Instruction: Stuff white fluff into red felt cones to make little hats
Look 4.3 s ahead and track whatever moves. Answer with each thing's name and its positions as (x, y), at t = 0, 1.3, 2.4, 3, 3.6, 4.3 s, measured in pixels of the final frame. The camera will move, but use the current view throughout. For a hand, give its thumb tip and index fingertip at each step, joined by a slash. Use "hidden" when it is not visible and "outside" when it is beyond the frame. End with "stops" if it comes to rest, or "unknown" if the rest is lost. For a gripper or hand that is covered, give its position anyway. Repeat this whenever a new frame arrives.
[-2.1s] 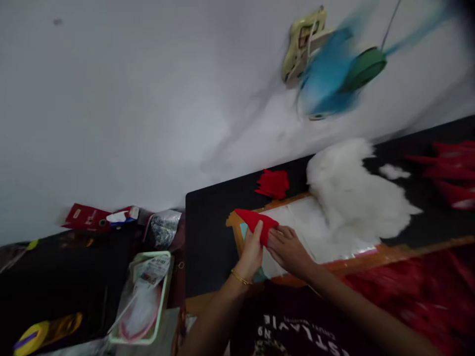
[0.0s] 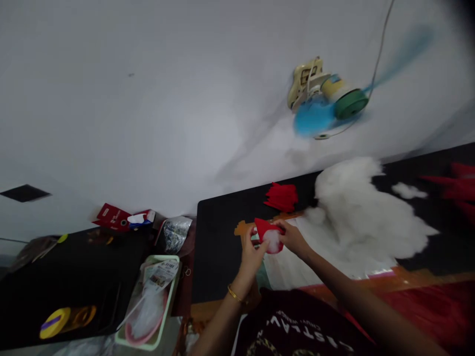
red felt cone: (268, 233) (257, 238) (268, 237) (269, 246) (271, 238) (265, 240)
left hand: (268, 239)/(258, 227) (249, 240)/(247, 236) (259, 241)/(259, 237) (261, 243)/(262, 238) (265, 247)/(261, 240) (261, 232)/(263, 230)
right hand: (278, 236)/(271, 227) (264, 240)/(264, 236) (271, 240)/(268, 232) (274, 246)/(272, 241) (279, 239)/(277, 234) (281, 249)/(280, 244)

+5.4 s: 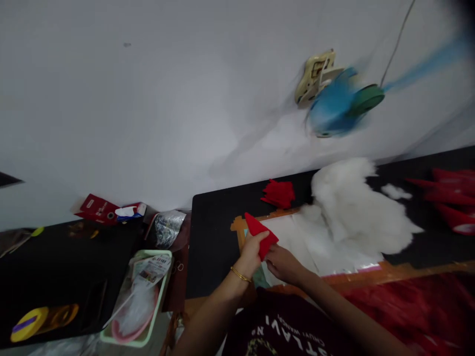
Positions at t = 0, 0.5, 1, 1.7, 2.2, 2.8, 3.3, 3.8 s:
red felt cone: (260, 233) (281, 241) (462, 330) hidden hidden hidden hidden hidden
red felt cone: hidden hidden hidden hidden (278, 185) (269, 223) (281, 249) (280, 235)
tuft of white fluff: hidden hidden hidden hidden hidden (281, 236) (288, 239) (295, 242)
left hand: (267, 231)/(261, 227) (287, 238)/(290, 240) (296, 243)/(292, 245) (284, 224)/(280, 224) (283, 187)/(282, 187) (277, 229)/(278, 229) (291, 257)/(295, 259) (290, 245)/(289, 245)
right hand: (270, 261)/(263, 259) (293, 255)/(284, 238) (441, 337)/(436, 328) unknown

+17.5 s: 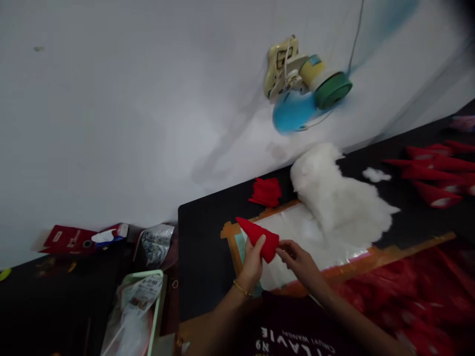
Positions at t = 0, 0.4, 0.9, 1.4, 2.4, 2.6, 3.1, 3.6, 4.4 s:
red felt cone: (260, 237) (261, 231) (257, 235) (264, 237) (254, 228) (255, 230) (257, 231) (252, 234) (268, 237)
tuft of white fluff: hidden hidden hidden hidden (267, 242) (266, 240) (264, 236) (256, 237) (275, 255)
left hand: (264, 235)/(262, 232) (256, 232)/(256, 225) (250, 225)/(253, 221) (255, 226)/(261, 225) (245, 220)/(251, 217) (244, 219)/(253, 218) (251, 222)/(253, 224) (244, 222)/(249, 224) (276, 242)/(274, 234)
right hand: (275, 249)/(274, 248) (276, 241)/(274, 240) (275, 252)/(268, 241) (270, 258)/(260, 248) (277, 246)/(268, 236) (275, 247)/(266, 239) (265, 260)/(256, 247) (280, 248)/(277, 238) (283, 248)/(278, 235)

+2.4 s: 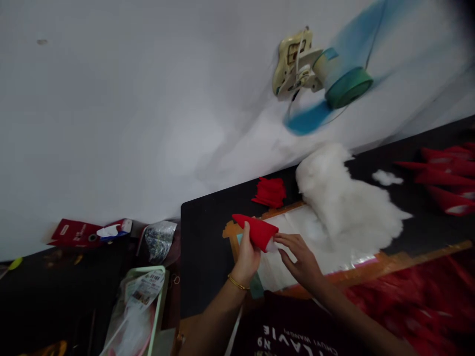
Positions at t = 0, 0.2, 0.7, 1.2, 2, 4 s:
red felt cone: (258, 230) (259, 232) (261, 234) (256, 236) (271, 239) hidden
tuft of white fluff: (271, 245) (270, 243) (268, 239) (259, 239) (279, 258) hidden
left hand: (249, 222)/(255, 219) (248, 221)/(257, 219) (255, 224)/(257, 226) (248, 224)/(253, 226) (281, 245)/(278, 237) (350, 236)/(345, 235)
right hand: (281, 250)/(273, 240) (279, 251)/(270, 243) (268, 263)/(259, 249) (285, 252)/(281, 241) (287, 252)/(282, 239) (323, 249)/(314, 247)

